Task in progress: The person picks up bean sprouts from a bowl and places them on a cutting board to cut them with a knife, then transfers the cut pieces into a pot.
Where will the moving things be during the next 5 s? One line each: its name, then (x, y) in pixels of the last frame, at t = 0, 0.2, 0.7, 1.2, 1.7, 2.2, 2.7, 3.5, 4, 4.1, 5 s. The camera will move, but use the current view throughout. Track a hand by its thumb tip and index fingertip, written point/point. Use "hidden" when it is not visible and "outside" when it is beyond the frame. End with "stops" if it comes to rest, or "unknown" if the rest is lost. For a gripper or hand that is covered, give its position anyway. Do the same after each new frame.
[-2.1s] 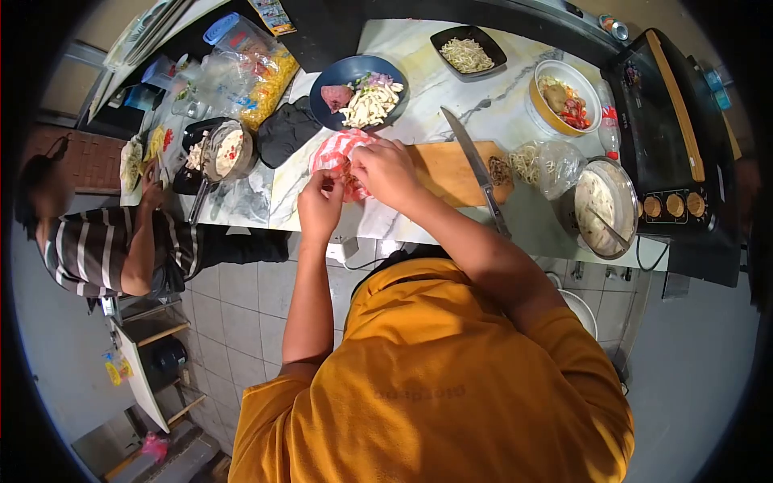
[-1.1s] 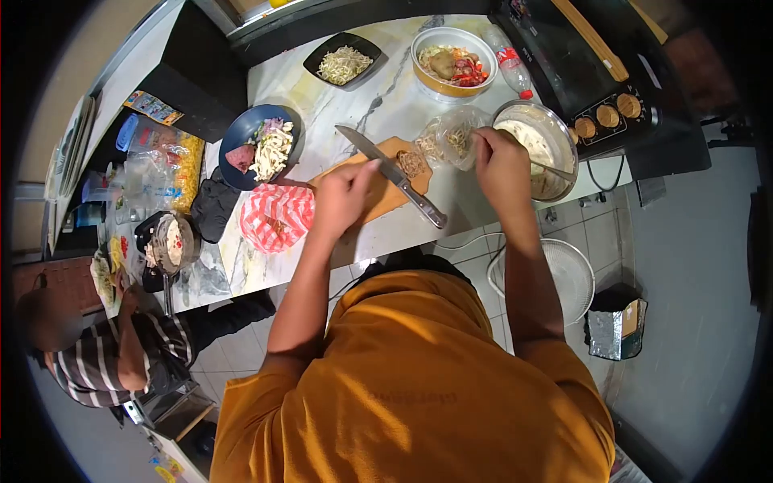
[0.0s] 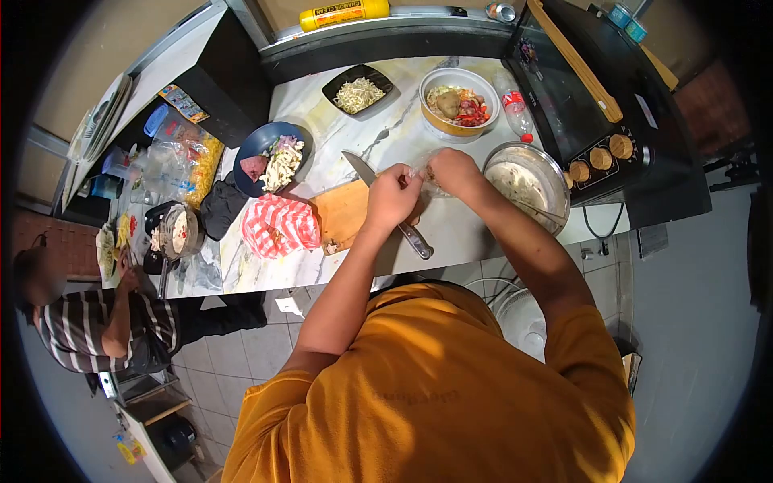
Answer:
clear plastic bag of bean sprouts: (429, 176) (434, 175) (444, 169) stops
handful of bean sprouts: hidden hidden (453, 163) (372, 182) (338, 204) (345, 210) (350, 214) (349, 217) (344, 220) (346, 221) (352, 212)
left hand: (419, 174)/(411, 184) (419, 170)/(411, 179) (426, 165)/(417, 169) (386, 208)/(380, 201) (335, 229)/(329, 230) (333, 214)/(330, 207) (356, 218)/(352, 202) (353, 230)/(345, 211) (343, 233)/(337, 217) (340, 234)/(334, 217) (358, 214)/(354, 213)
right hand: (439, 171)/(437, 170) (443, 169)/(441, 168) (455, 166)/(454, 160) (372, 175)/(369, 171) (335, 211)/(333, 199) (356, 203)/(340, 190) (372, 227)/(371, 215) (367, 218)/(363, 203) (357, 213)/(354, 211) (360, 215)/(356, 212) (401, 235)/(413, 222)

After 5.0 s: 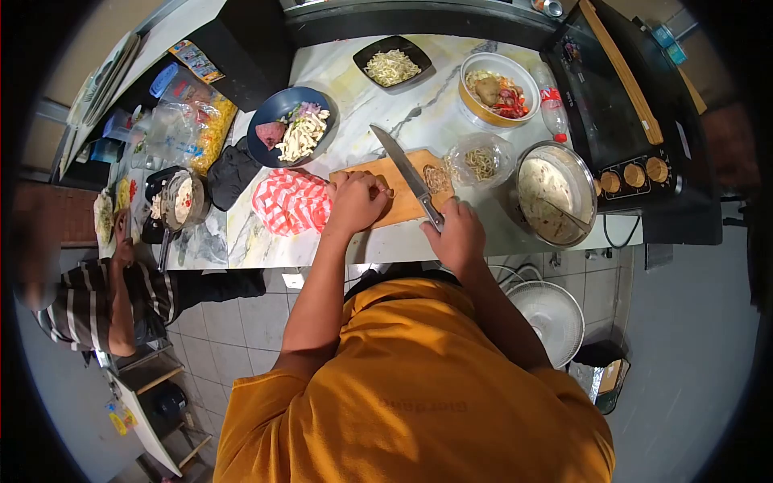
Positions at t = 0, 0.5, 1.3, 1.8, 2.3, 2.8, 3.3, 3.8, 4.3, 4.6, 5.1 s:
large kitchen knife: (414, 181) (415, 178) (415, 192) (407, 198) (409, 201) (429, 197) (439, 180) (445, 176) (407, 177) (399, 180) (407, 179)
handful of bean sprouts: (378, 192) (375, 186) (387, 184) (386, 188) (386, 186) (373, 193) (359, 200) stops
left hand: (384, 195)/(380, 193) (383, 194)/(380, 182) (390, 193)/(388, 185) (387, 192)/(385, 191) (387, 191)/(385, 190) (389, 187)/(388, 184) (387, 115)/(385, 116) (377, 72)/(372, 73) (356, 208)/(356, 189) (351, 207)/(348, 192) (343, 202)/(342, 194)
right hand: (428, 222)/(442, 211) (430, 226)/(441, 221) (432, 233)/(433, 243) (429, 241)/(435, 251) (426, 243)/(434, 252) (442, 242)/(446, 249) (449, 234)/(448, 243) (450, 230)/(451, 241) (432, 225)/(437, 237) stops

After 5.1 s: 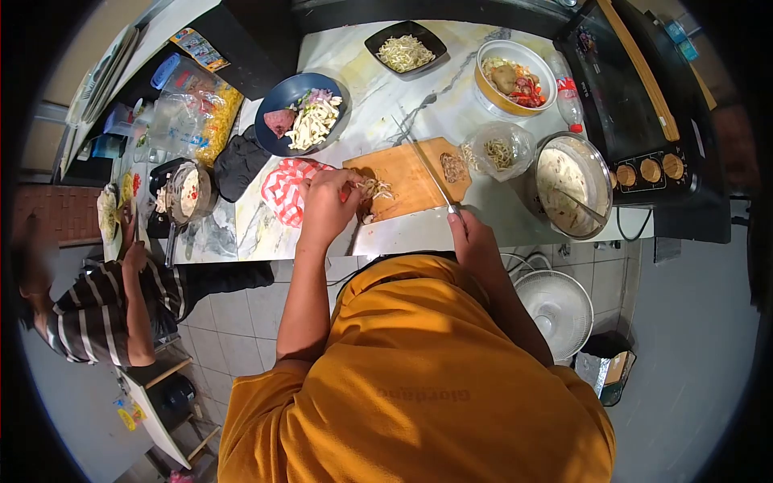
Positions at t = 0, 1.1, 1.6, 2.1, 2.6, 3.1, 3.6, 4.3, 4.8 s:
large kitchen knife: (429, 169) (441, 177) (449, 174) (437, 193) (436, 194) (436, 195) (466, 188) (461, 178) (438, 178)
left hand: (359, 192)/(357, 183) (355, 171)/(356, 166) (413, 172)/(411, 163) (409, 166)/(404, 159) (409, 166)/(402, 160) (409, 165)/(402, 159) (413, 140)/(409, 138) (400, 74)/(389, 73) (375, 175)/(367, 171)
right hand: (453, 216)/(456, 226) (456, 222)/(459, 232) (464, 225)/(463, 233) (455, 238)/(455, 247) (455, 237)/(456, 247) (452, 239)/(456, 246) (477, 240)/(474, 243) (477, 227)/(475, 233) (460, 221)/(463, 231)

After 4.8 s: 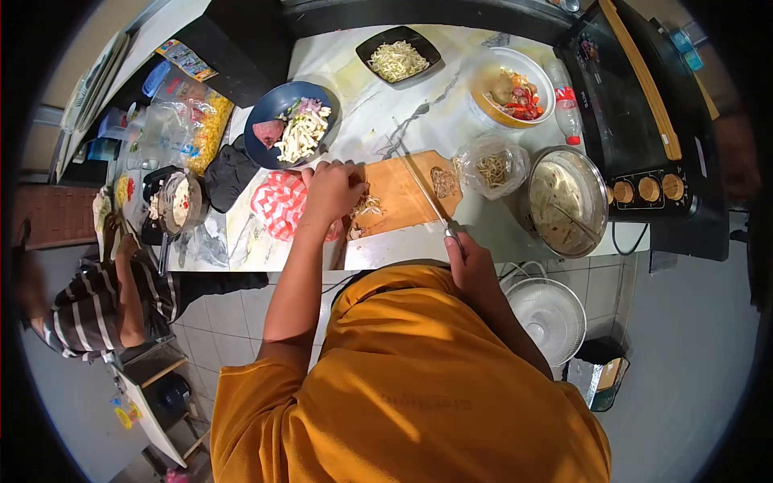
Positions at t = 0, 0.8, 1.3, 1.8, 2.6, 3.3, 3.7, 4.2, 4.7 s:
large kitchen knife: (428, 194) (441, 193) (442, 191) (433, 190) (448, 195) (416, 183) (430, 187) stops
left hand: (363, 190)/(355, 185) (367, 185)/(365, 179) (359, 197)/(361, 184) (354, 196)/(359, 187) (394, 54)/(377, 55) (355, 197)/(347, 192) (358, 198)/(350, 190) (357, 193)/(349, 190) (354, 206)/(347, 189)
right hand: (448, 239)/(451, 248) (457, 244)/(456, 253) (458, 242)/(457, 248) (451, 241)/(450, 245) (462, 251)/(460, 256) (441, 235)/(445, 246) (451, 239)/(455, 248) stops

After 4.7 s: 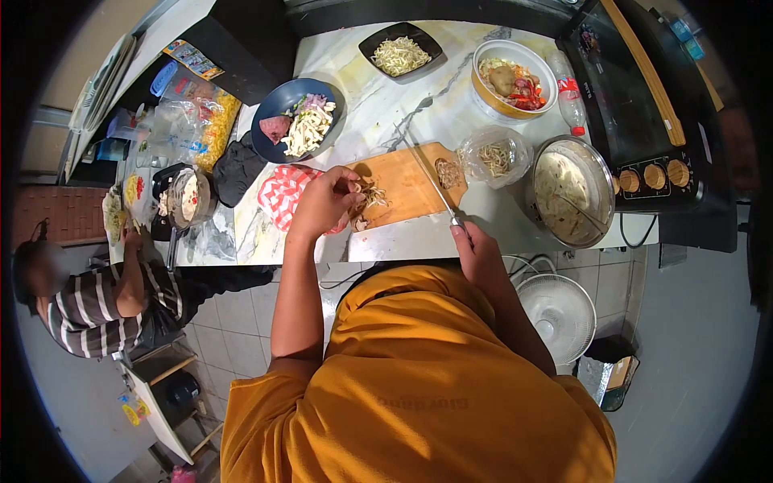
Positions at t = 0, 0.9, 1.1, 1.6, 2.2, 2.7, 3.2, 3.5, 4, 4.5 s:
large kitchen knife: (434, 180) (439, 188) (439, 191) (435, 203) (435, 203) (432, 203) (465, 210) (464, 204) (452, 187) (423, 192)
left hand: (359, 197)/(352, 181) (380, 178)/(378, 171) (408, 172)/(404, 169) (408, 176)/(402, 175) (411, 176)/(401, 177) (410, 177)/(403, 177) (405, 148)/(399, 150) (413, 51)/(402, 56) (375, 134)/(374, 130) (359, 187)/(357, 181)
right hand: (456, 229)/(460, 239) (458, 238)/(462, 250) (458, 240)/(460, 252) (454, 252)/(456, 263) (453, 253)/(454, 263) (448, 252)/(452, 259) (473, 263)/(474, 265) (472, 258)/(472, 260) (469, 245)/(467, 248) (447, 246)/(447, 248)

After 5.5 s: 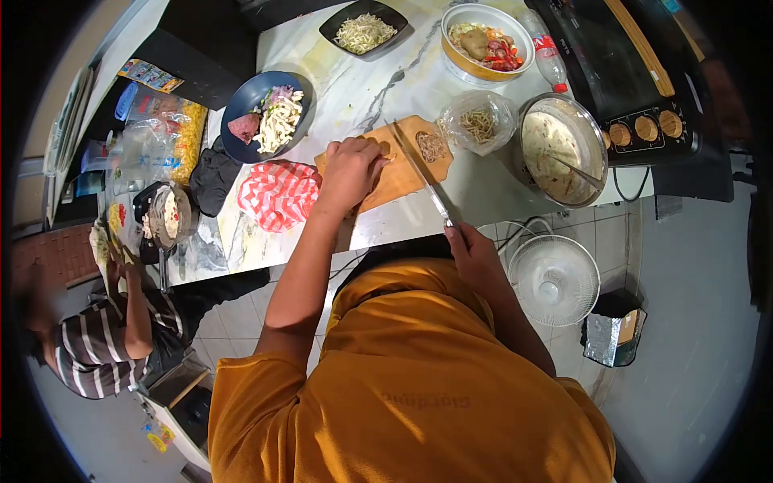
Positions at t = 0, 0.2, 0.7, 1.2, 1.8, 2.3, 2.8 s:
large kitchen knife: (424, 176) (419, 184) (421, 184) (419, 184) (439, 187) (449, 184) (424, 169)
left hand: (388, 164)/(382, 156) (386, 165)/(380, 157) (386, 162)/(383, 157) (386, 162)/(384, 157) (379, 156)/(376, 153) (352, 28)/(349, 25) (347, 166)/(340, 161)
right hand: (449, 230)/(449, 236) (447, 233)/(446, 240) (448, 232)/(449, 238) (448, 232)/(448, 236) (458, 236)/(462, 240) (468, 232)/(468, 230) (454, 213)/(455, 211)

